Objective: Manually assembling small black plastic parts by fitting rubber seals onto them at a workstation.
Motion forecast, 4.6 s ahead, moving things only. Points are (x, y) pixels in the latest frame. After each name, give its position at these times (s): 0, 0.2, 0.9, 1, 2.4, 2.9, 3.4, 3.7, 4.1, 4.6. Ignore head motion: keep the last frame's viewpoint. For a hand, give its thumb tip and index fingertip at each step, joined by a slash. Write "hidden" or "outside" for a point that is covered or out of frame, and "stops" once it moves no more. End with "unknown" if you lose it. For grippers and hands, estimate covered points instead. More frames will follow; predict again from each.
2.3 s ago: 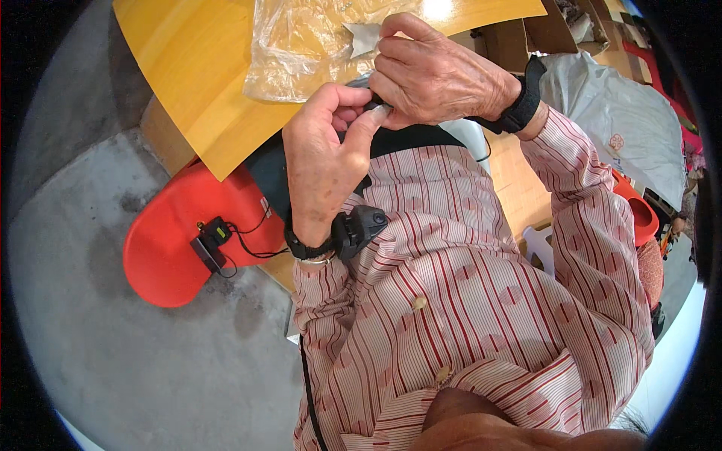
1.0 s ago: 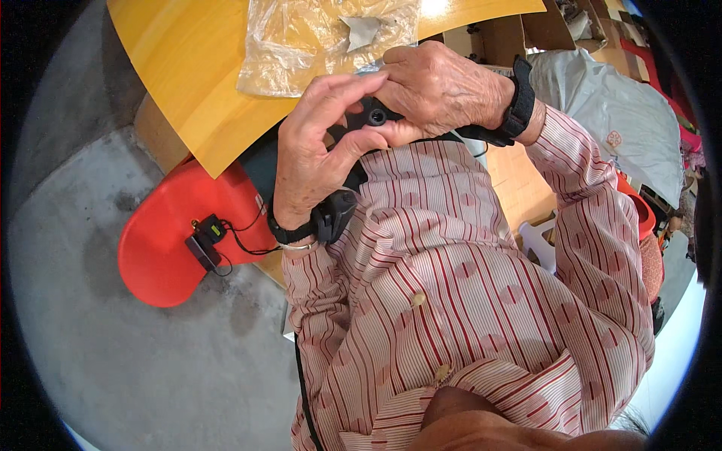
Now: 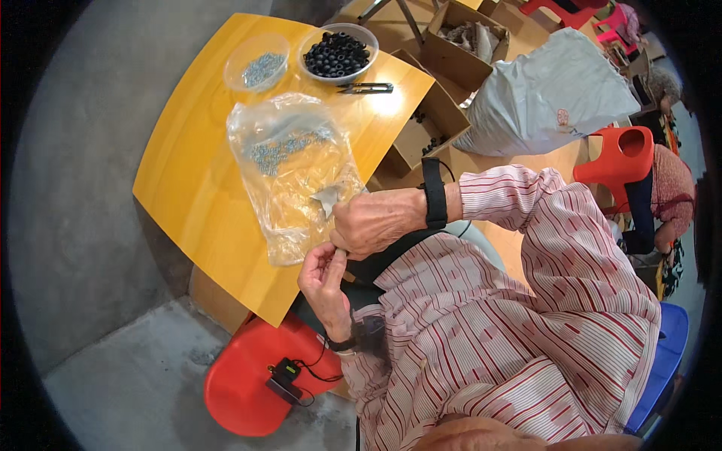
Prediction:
black plastic part: hidden hidden hidden hidden (352, 257) (359, 262) (356, 264) (349, 251) (343, 247) (340, 247)
left hand: (339, 251)/(332, 244) (342, 248)/(338, 240) (345, 252)/(343, 247) (346, 253)/(343, 244) (372, 277)/(337, 232) (378, 282)/(344, 242) (375, 283)/(344, 246) (351, 265)/(324, 236) (337, 257)/(318, 239) (336, 258)/(318, 244)
right hand: (359, 244)/(367, 229) (361, 245)/(367, 227) (361, 255)/(366, 234) (361, 259)/(365, 234) (360, 269)/(352, 238) (369, 271)/(353, 244) (362, 279)/(360, 245) (358, 262)/(353, 233) (357, 260)/(352, 228) (356, 253)/(338, 233)

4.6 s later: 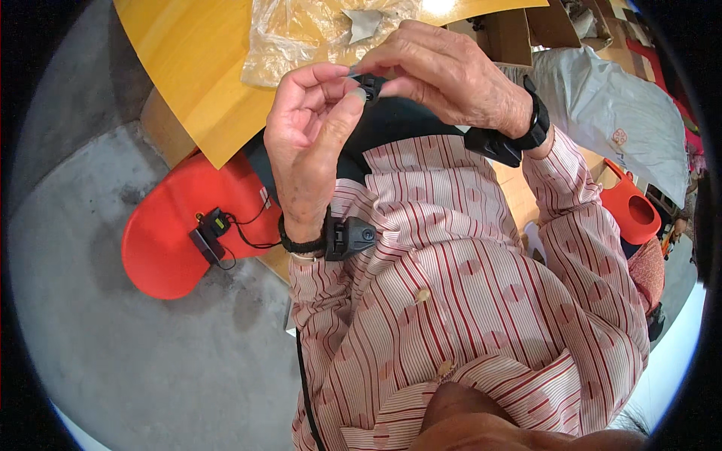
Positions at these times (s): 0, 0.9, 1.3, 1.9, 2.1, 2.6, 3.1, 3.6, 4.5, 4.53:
black plastic part: (368, 87) (396, 106) (377, 100) (500, 61) hidden hidden hidden hidden hidden hidden
left hand: (357, 98)/(336, 69) (390, 113)/(369, 76) (361, 111)/(348, 72) (398, 100)/(399, 84) (380, 93)/(378, 80) (327, 91)/(330, 80) (331, 100)/(332, 92) (335, 89)/(334, 80) (308, 88)/(298, 59) (310, 89)/(298, 60)
right hand: (386, 106)/(374, 67) (399, 87)/(392, 87) (390, 105)/(382, 88) (495, 73)/(494, 53) (543, 50)/(545, 35) outside outside unknown

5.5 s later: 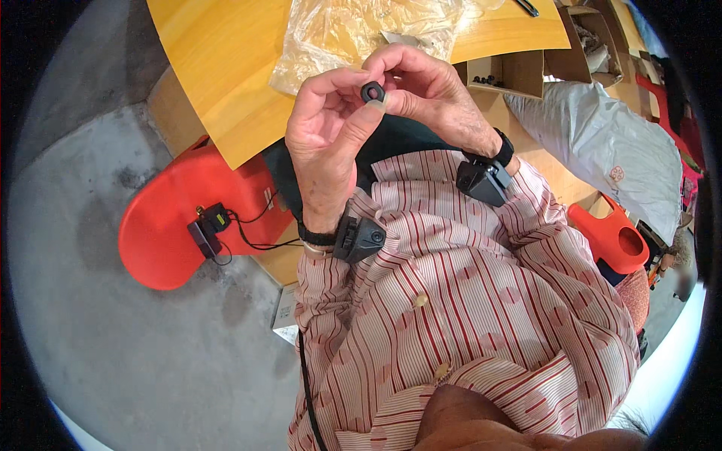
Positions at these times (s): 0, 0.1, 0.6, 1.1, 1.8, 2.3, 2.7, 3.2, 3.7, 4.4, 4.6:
black plastic part: (372, 92) (370, 92) (367, 97) (363, 94) (362, 90) (364, 91) (368, 93) (372, 97) (379, 88) (382, 43) (378, 44)
small silver metal nut: hidden hidden hidden hidden hidden (369, 87) (372, 87) (375, 88) (378, 88) (382, 43) (378, 44)
left hand: (377, 111)/(356, 74) (375, 109)/(351, 74) (361, 103)/(354, 75) (356, 99)/(359, 81) (360, 98)/(358, 75) (357, 98)/(358, 73) (363, 98)/(368, 77) (364, 103)/(360, 110) (375, 95)/(379, 81) (384, 47)/(386, 40) (377, 45)/(379, 39)
right hand: (379, 105)/(363, 79) (376, 102)/(365, 79) (387, 91)/(365, 80) (409, 21)/(400, 6) (394, 25)/(401, 15) (378, 60)/(387, 51) (381, 71)/(394, 58) (390, 96)/(374, 85) (414, 73)/(407, 60) outside outside

